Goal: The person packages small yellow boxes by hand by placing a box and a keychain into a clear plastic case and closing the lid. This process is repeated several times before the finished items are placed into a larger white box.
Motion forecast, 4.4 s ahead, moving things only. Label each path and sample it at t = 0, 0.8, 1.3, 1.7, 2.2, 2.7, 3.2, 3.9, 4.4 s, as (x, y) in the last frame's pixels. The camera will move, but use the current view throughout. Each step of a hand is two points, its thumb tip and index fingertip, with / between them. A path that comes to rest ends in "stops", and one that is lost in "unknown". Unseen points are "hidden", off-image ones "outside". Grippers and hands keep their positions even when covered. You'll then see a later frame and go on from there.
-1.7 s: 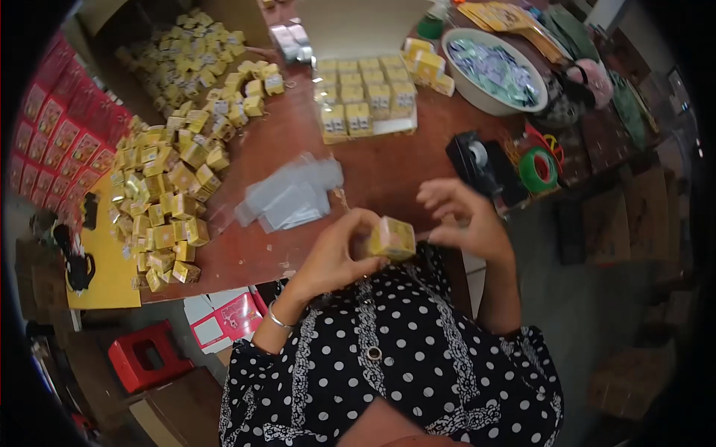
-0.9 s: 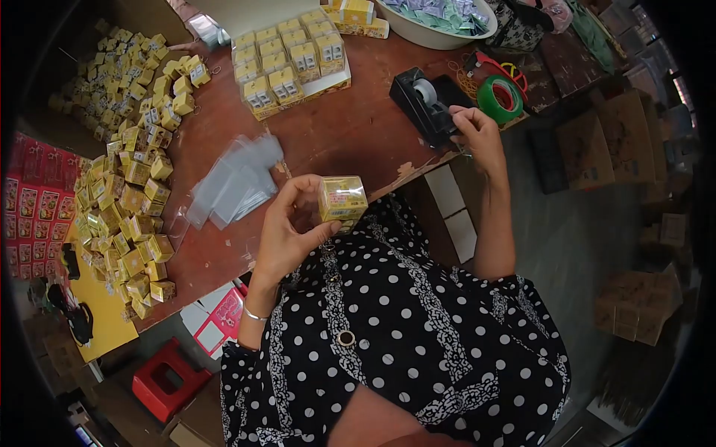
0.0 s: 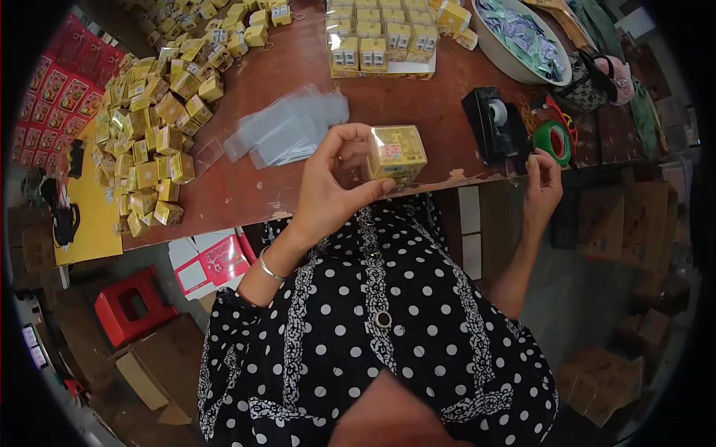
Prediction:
clear plastic case packed with yellow box and keychain: (395, 155) (380, 151) (378, 154) (367, 156) (389, 178) (420, 50) (402, 46) (399, 57) (399, 57)
clear folding plastic case: hidden hidden hidden hidden hidden hidden hidden (267, 126) (293, 154)
left hand: (391, 182)/(374, 135) (380, 175)/(358, 138) (386, 180)/(361, 139) (369, 180)/(349, 139) (371, 197)/(391, 191) (351, 169)/(354, 143) (284, 132)/(265, 99) (270, 122)/(263, 113) (289, 144)/(284, 128)
right hand: (535, 158)/(533, 156) (406, 157)/(409, 140) (395, 156)/(394, 145) (393, 161)/(376, 123) (384, 135)/(362, 125) (439, 60)/(438, 33) (414, 54)/(407, 29) (359, 93)/(345, 73) (316, 157)/(305, 141)

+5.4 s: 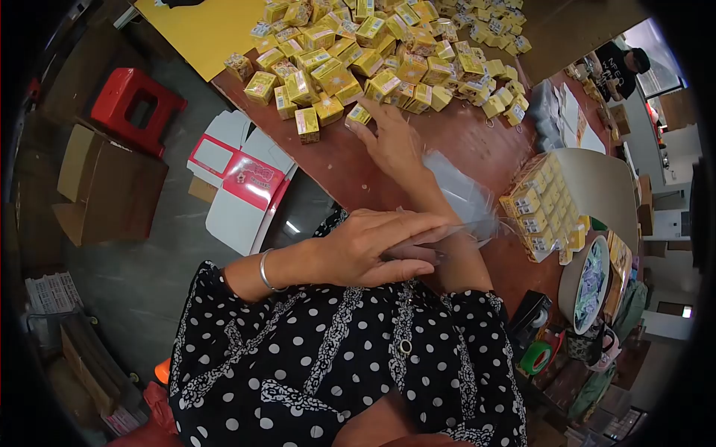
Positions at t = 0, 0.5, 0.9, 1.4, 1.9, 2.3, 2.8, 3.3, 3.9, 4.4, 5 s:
clear folding plastic case: (431, 242) (436, 263) (423, 231) (440, 230) (450, 243) (463, 261) (453, 292) (459, 294) (458, 297) (468, 295) (443, 253)
small yellow printed box: (359, 115) (379, 153) (459, 155) (533, 249) (511, 263) (497, 262) (481, 290) (487, 296) (485, 299) (478, 298) (451, 261)
left hand: (422, 271)/(441, 218) (433, 291)/(452, 237) (442, 254)/(448, 197) (456, 254)/(454, 200) (462, 264)/(467, 209) (477, 260)/(482, 213) (456, 280)/(464, 257) (465, 293)/(473, 250) (461, 289)/(474, 269) (451, 305)/(486, 252) (436, 269)/(450, 239)
right hand: (357, 130)/(366, 102) (383, 176)/(401, 155) (454, 162)/(471, 140) (503, 239)/(533, 222) (494, 255)/(506, 231) (489, 259)/(514, 220) (472, 281)/(475, 268) (476, 283)/(482, 274) (480, 284)/(476, 282) (472, 300)/(492, 267) (495, 113)/(505, 101)

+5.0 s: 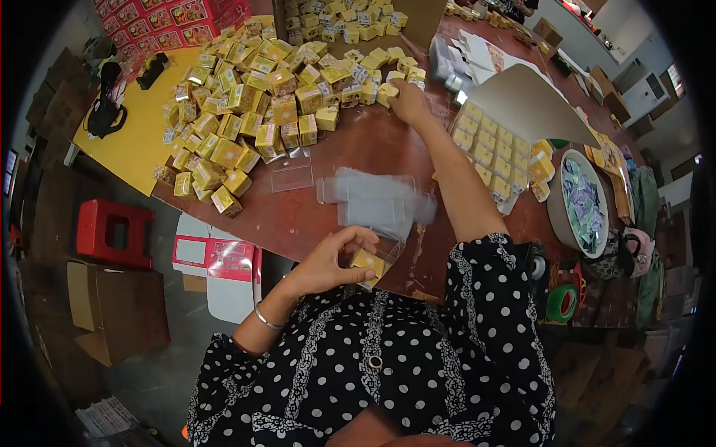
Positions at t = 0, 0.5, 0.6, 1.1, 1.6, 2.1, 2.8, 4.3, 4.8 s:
clear folding plastic case: (374, 259) (333, 220) (329, 217) (331, 266) (370, 259) (390, 256) (400, 270) (399, 275) (403, 276)
small yellow printed box: (367, 267) (332, 230) (330, 229) (338, 279) (371, 270) (388, 259) (395, 288) (393, 293) (396, 295)
yellow and white carton-shaped keychain: (388, 95) (373, 122) (366, 156) (384, 254) (444, 218) (402, 236) (405, 255) (403, 265) (407, 266)
left hand: (372, 277)/(376, 243) (331, 233)/(335, 196) (320, 229)/(333, 183) (300, 289)/(351, 215) (347, 272)/(383, 213) (393, 277)/(388, 224) (394, 276)/(398, 230) (398, 276)/(400, 227) (401, 274)/(407, 236)
right hand: (388, 100)/(394, 83) (378, 133)/(376, 106) (380, 169)/(369, 136) (409, 279)/(413, 223) (446, 237)/(463, 201) (412, 247)/(425, 210) (413, 261)/(416, 225) (417, 247)/(420, 247) (422, 252)/(422, 250)

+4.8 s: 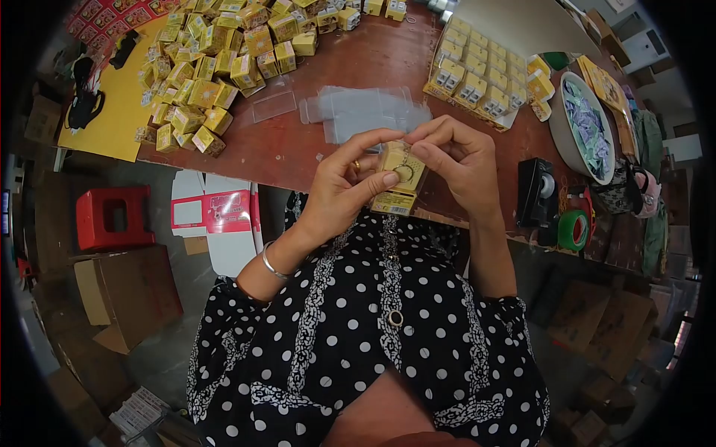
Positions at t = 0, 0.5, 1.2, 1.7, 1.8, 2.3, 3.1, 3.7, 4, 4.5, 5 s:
clear folding plastic case: (398, 179) (404, 188) (448, 200) (449, 204) (451, 205) (479, 187) (474, 194) (475, 200) (472, 209) stops
small yellow printed box: (393, 201) (398, 207) (442, 219) (443, 223) (444, 224) (470, 204) (466, 214) (490, 205) (475, 205) stops
yellow and white carton-shaped keychain: (402, 167) (405, 178) (449, 192) (451, 197) (452, 197) (481, 183) (478, 187) (464, 199) hidden hidden hidden
left hand: (396, 176)/(397, 133) (401, 184)/(404, 152) (440, 199)/(441, 177) (442, 202)/(445, 180) (443, 204)/(446, 181) (466, 200)/(475, 182) (464, 206)/(473, 187) (462, 216)/(473, 169) (458, 225)/(467, 190) stops
right hand: (416, 148)/(416, 147) (420, 173)/(418, 166) (548, 214)/(545, 215) (543, 229)/(538, 231) (541, 229)/(537, 231) (530, 230)/(529, 223) (489, 193)/(510, 179) (489, 217)/(514, 167) (557, 208)/(558, 203) (554, 213)/(548, 218) (543, 229)/(539, 230)

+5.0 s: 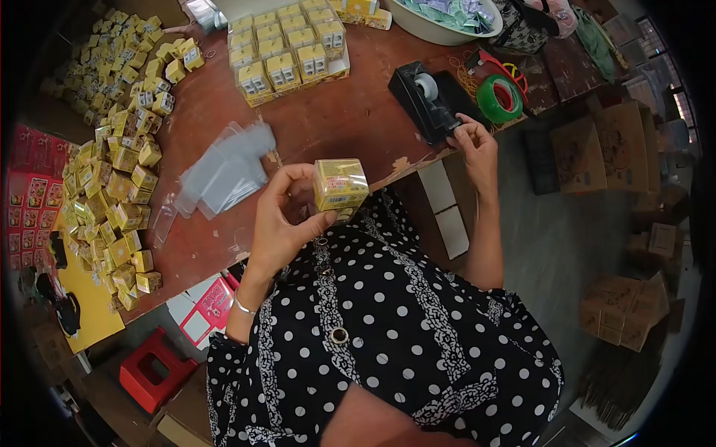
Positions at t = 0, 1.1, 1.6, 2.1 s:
clear folding plastic case: (340, 188) (315, 173) (317, 180) (325, 183)
small yellow printed box: (340, 183) (319, 165) (328, 173) (335, 203)
yellow and white carton-shaped keychain: hidden (302, 192) (299, 191) (318, 170)
left hand: (336, 216)/(319, 175) (319, 197)/(290, 168) (318, 203)/(288, 167) (312, 207)/(320, 190)
right hand: (456, 128)/(453, 132) (345, 166)/(347, 140) (330, 184)/(315, 127) (330, 163)/(307, 153)

